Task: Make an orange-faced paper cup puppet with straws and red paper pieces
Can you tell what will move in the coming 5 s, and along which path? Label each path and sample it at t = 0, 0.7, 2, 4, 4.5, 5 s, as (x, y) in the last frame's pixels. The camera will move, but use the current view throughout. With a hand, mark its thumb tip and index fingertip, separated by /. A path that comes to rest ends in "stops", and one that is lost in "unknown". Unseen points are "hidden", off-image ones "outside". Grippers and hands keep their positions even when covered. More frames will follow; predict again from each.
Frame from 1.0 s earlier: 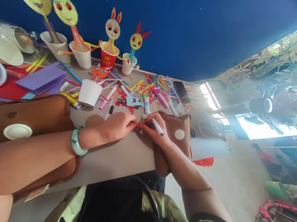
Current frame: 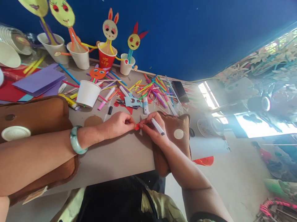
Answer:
white marker pen: (157, 126) (157, 126) (148, 128) (155, 128) (150, 125) (149, 125)
small red paper circle: (137, 127) (137, 124) (133, 124) (133, 121) stops
left hand: (136, 125)/(133, 129) (134, 122)/(134, 128) (124, 131)/(130, 128) (125, 138)/(130, 127) (126, 139)/(130, 128) unknown
right hand: (140, 125)/(149, 121) (140, 125)/(149, 121) (135, 124)/(141, 123) (145, 120)/(142, 117) (142, 121)/(141, 122) (140, 122)/(142, 122)

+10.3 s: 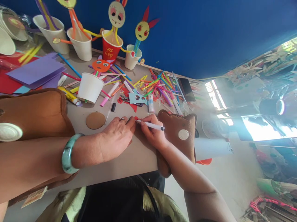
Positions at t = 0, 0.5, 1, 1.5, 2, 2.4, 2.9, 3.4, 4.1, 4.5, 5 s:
left hand: (126, 136)/(134, 125) (123, 138)/(131, 125) (121, 126)/(129, 119) (119, 126)/(131, 118) (119, 129)/(130, 119) (119, 130)/(130, 120) stops

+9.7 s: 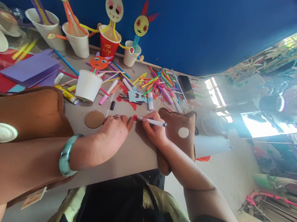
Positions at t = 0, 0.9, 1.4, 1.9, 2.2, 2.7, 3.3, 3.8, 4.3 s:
white marker pen: (152, 121) (152, 122) (152, 122) (153, 121) (152, 121) (152, 121) (152, 121) (159, 121) (159, 120)
right hand: (142, 118)/(145, 121) (143, 118)/(145, 121) (143, 119)/(146, 121) (144, 118)/(146, 120) (144, 118)/(145, 120) (143, 118)/(145, 121) (143, 117)/(145, 120) (150, 117)/(152, 119) (150, 115)/(152, 118)

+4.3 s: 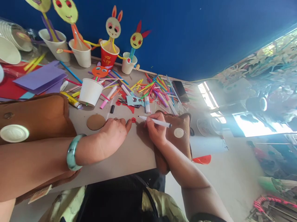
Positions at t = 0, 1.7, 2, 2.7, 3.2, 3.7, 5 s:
white marker pen: (155, 121) (156, 120) (155, 120) (154, 116) (151, 117) (154, 116) (154, 112)
black marker cap: (112, 109) hidden hidden (130, 116) (133, 117) (139, 117) hidden
left hand: (118, 131)/(131, 120) (109, 108)/(113, 111) (110, 108)/(111, 110) (128, 116)/(126, 114) (131, 118)/(130, 116) (139, 119)/(138, 117) (129, 97)/(128, 99)
right hand: (147, 117)/(149, 120) (148, 115)/(151, 118) (148, 116)/(149, 119) (153, 113)/(153, 115) (150, 114)/(150, 117) (155, 115)/(152, 115) (154, 116)/(149, 105)

